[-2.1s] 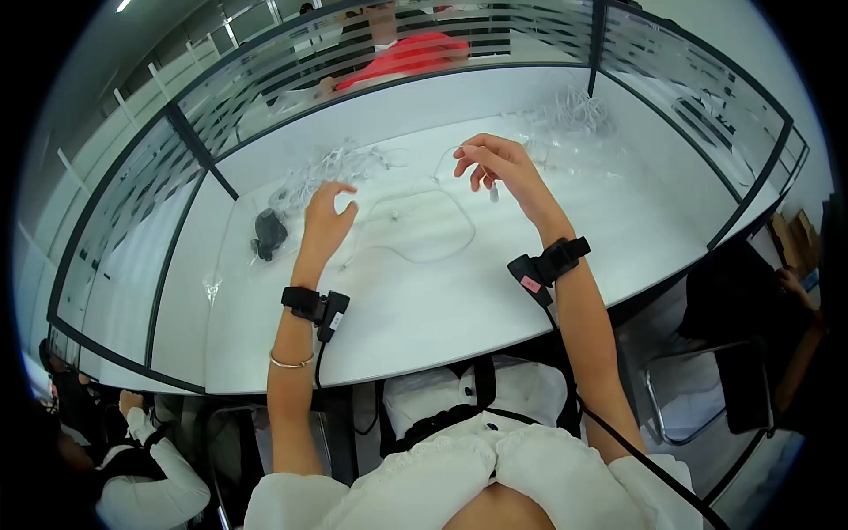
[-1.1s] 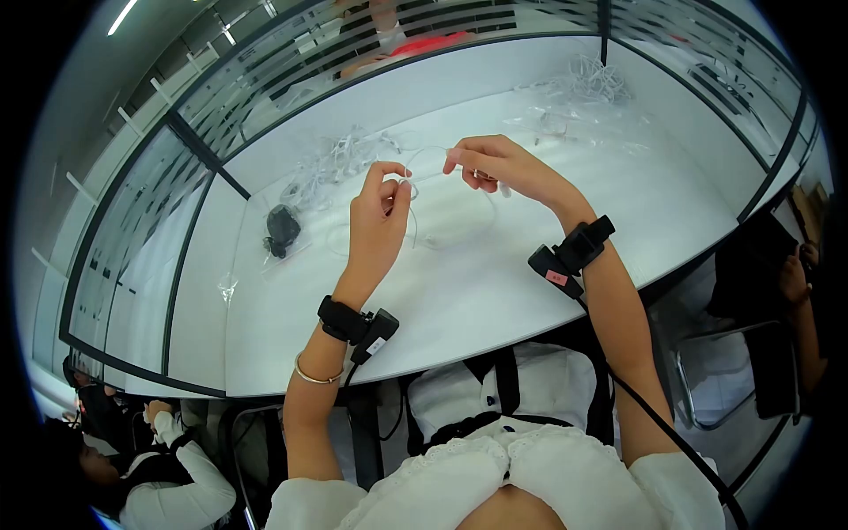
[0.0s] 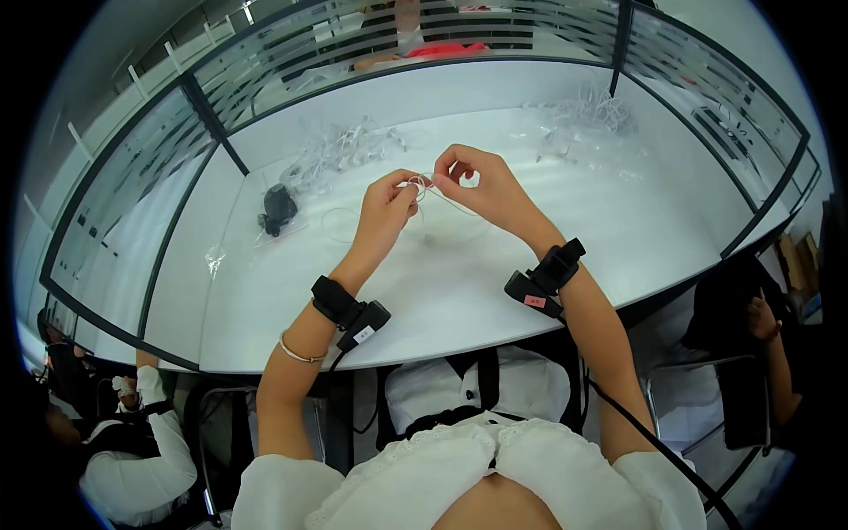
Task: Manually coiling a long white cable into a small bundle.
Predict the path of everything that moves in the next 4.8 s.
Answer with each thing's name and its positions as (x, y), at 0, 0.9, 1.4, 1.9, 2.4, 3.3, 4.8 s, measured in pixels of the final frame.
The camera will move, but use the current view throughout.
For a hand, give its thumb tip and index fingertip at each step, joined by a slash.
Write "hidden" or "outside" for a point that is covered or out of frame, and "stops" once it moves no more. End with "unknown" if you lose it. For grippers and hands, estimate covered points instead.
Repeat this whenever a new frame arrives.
white earphone cable: (421, 189) (437, 194) (435, 198) (429, 189) (427, 189) (438, 212) (451, 191)
left hand: (415, 189)/(429, 189) (423, 201)/(434, 200) (435, 202)/(447, 206) (408, 185)/(426, 182) (413, 170)/(426, 178) (436, 211)/(432, 206) (424, 197)/(430, 178)
right hand: (438, 180)/(443, 180) (463, 148)/(457, 166) (503, 120)/(489, 131) (526, 119)/(522, 128) (497, 136)/(494, 149) (439, 206)/(450, 200) (504, 174)/(504, 170)

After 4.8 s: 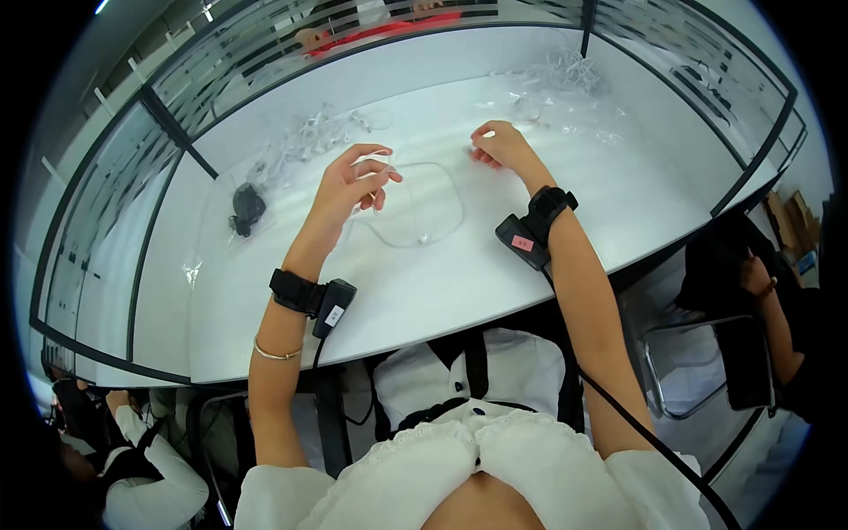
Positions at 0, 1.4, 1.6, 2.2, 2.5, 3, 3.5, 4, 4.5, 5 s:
white earphone cable: (417, 167) (390, 170) (380, 159) (374, 159) (384, 161) (389, 167) (394, 170) (399, 168) stops
left hand: (385, 177)/(391, 156) (351, 151)/(361, 160) (355, 146)/(371, 160) (356, 142)/(377, 169) (372, 159)/(375, 184) (387, 173)/(378, 186) (386, 165)/(377, 183) (391, 177)/(385, 194) (394, 174)/(398, 177) (383, 173)/(395, 179)
right hand: (474, 145)/(474, 140) (441, 150)/(445, 157) (411, 187)/(418, 195) (412, 172)/(397, 159) (403, 138)/(396, 124) (403, 148)/(400, 143) (402, 152)/(395, 159) (413, 137)/(429, 150) (466, 78)/(466, 92) (447, 105)/(430, 115)

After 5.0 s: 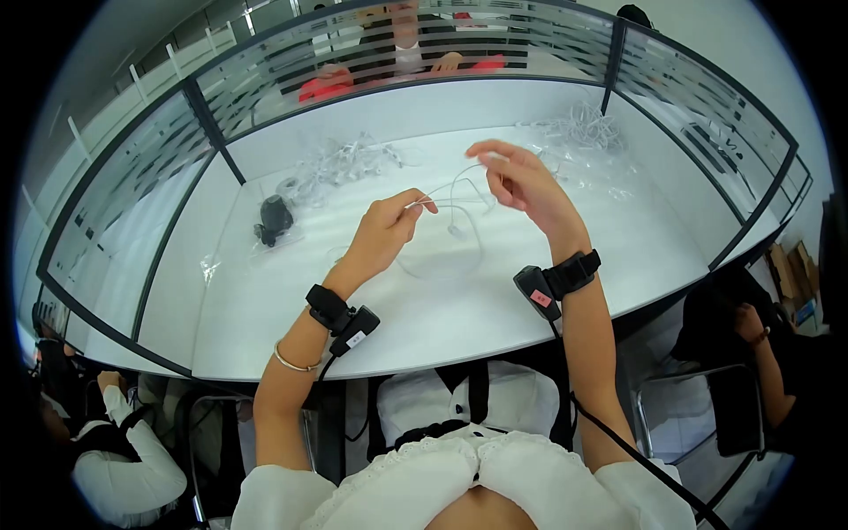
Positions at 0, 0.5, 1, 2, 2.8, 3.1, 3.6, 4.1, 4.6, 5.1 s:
white earphone cable: (440, 201) (442, 195) (440, 202) (434, 206) (429, 202) (423, 203) (419, 207) (417, 208) (430, 207) (433, 203)
left hand: (421, 208)/(430, 215) (433, 210)/(448, 208) (437, 206)/(454, 202) (396, 141)/(419, 151) (408, 102)/(425, 116) (391, 125)/(398, 141) (384, 121)/(391, 136) (400, 127)/(405, 141) (447, 180)/(440, 185) (403, 139)/(395, 157)
right hand: (488, 155)/(471, 161) (509, 135)/(504, 99) (488, 146)/(509, 92) (480, 175)/(472, 118) (475, 179)/(462, 136) (481, 186)/(473, 140) (472, 194)/(459, 155) (484, 195)/(478, 177) (485, 161)/(486, 188) (561, 114)/(571, 147)

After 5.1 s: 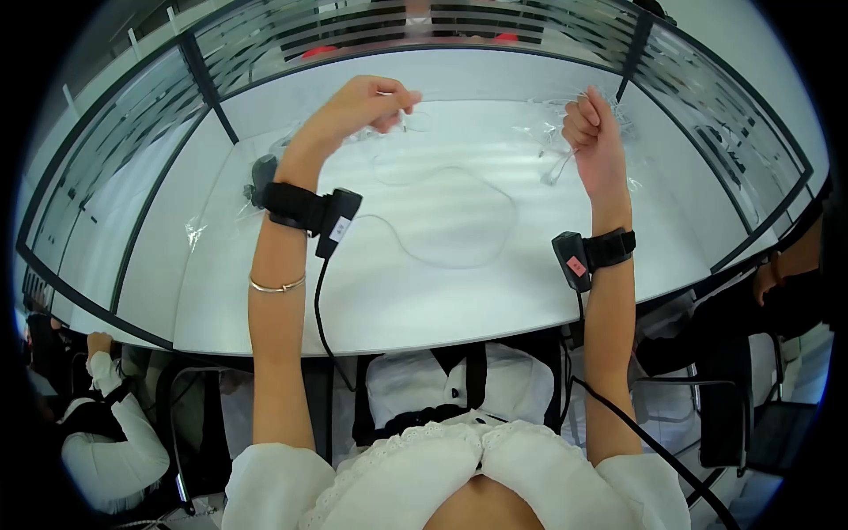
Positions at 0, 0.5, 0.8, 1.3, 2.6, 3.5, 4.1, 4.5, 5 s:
white earphone cable: (444, 168) (376, 225) (369, 230) (232, 151) (422, 159) (461, 170) (447, 162) (456, 197) (451, 184)
left hand: (417, 96)/(405, 115) (266, 38)/(265, 62) (238, 72)/(241, 56) (158, 96)/(156, 89) (261, 193)/(260, 178) (258, 269)/(273, 212) (416, 175)/(415, 190) (456, 152)/(467, 178) (451, 160)/(447, 184)
right hand: (590, 91)/(597, 127) (533, 125)/(551, 155) (490, 155)/(516, 179) (398, 222)/(370, 204) (576, 161)/(572, 157) (534, 172)/(532, 168) (478, 166)/(479, 151) (468, 176)/(470, 156) (474, 190)/(466, 171)

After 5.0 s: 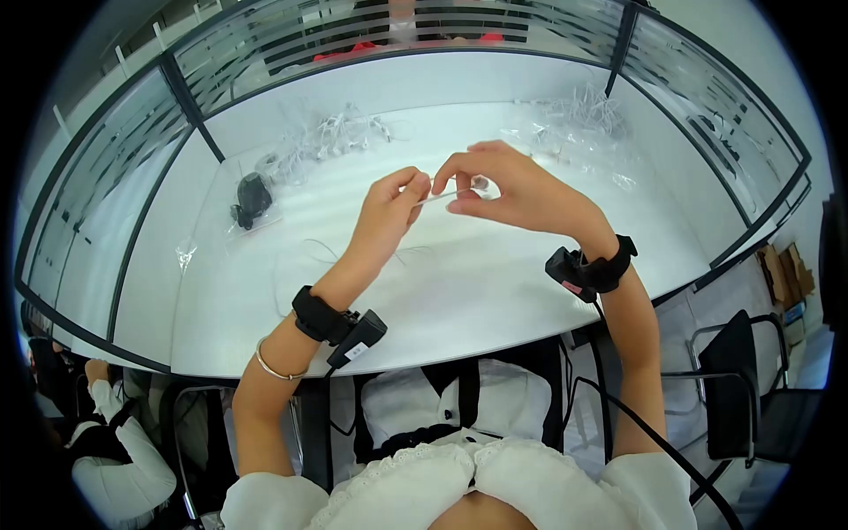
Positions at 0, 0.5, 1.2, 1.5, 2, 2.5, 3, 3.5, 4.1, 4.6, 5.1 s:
white earphone cable: (431, 200) (428, 178) (405, 197) (419, 187) (445, 183) (437, 175) (415, 75) (417, 44) (408, 102) (351, 118) (310, 132)
left hand: (430, 174)/(427, 200) (411, 163)/(422, 190) (408, 174)/(413, 199) (421, 172)/(433, 202) (442, 188)/(444, 219) (425, 182)/(399, 212) (410, 36)/(386, 88) (407, 38)/(378, 81) (352, 13)/(339, 66) (246, 19)/(243, 69) (199, 46)/(188, 92)
right hand: (455, 206)/(446, 186) (451, 145)/(451, 144) (422, 168)/(423, 158) (423, 155)/(440, 177) (451, 131)/(473, 147) (580, 127)/(591, 150) (507, 157)/(504, 160) (459, 56)/(481, 107) (378, 141)/(411, 141) (371, 163)/(396, 212) (370, 179)/(366, 209)

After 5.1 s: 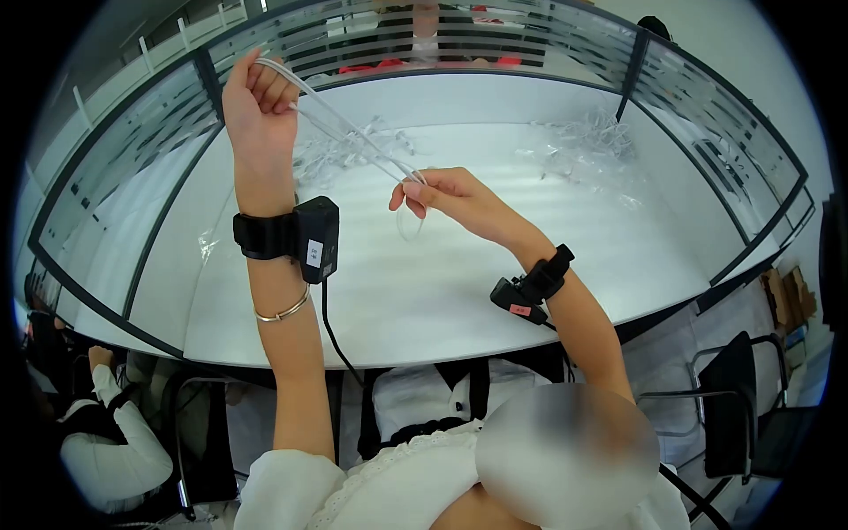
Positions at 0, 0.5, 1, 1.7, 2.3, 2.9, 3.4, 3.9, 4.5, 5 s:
white earphone cable: (358, 139) (357, 144) (380, 145) (468, 165) (472, 172) (468, 137) (457, 135) (448, 151) (448, 180) (457, 160)
left hand: (258, 48)/(246, 88) (247, 66)/(234, 99) (285, 81)/(263, 109) (413, 220)/(418, 222) (401, 227)/(375, 237) (429, 191)/(398, 226) (461, 202)/(425, 230) (444, 252)/(406, 145) (471, 203)/(465, 184) (429, 182)/(428, 212)
right hand: (407, 185)/(399, 212) (413, 174)/(405, 207) (446, 149)/(456, 186) (530, 82)/(539, 120) (567, 107)/(591, 146) (558, 87)/(555, 116) (533, 100)/(518, 130) (504, 144)/(528, 173) (467, 155)/(492, 179) (491, 128)/(502, 160)

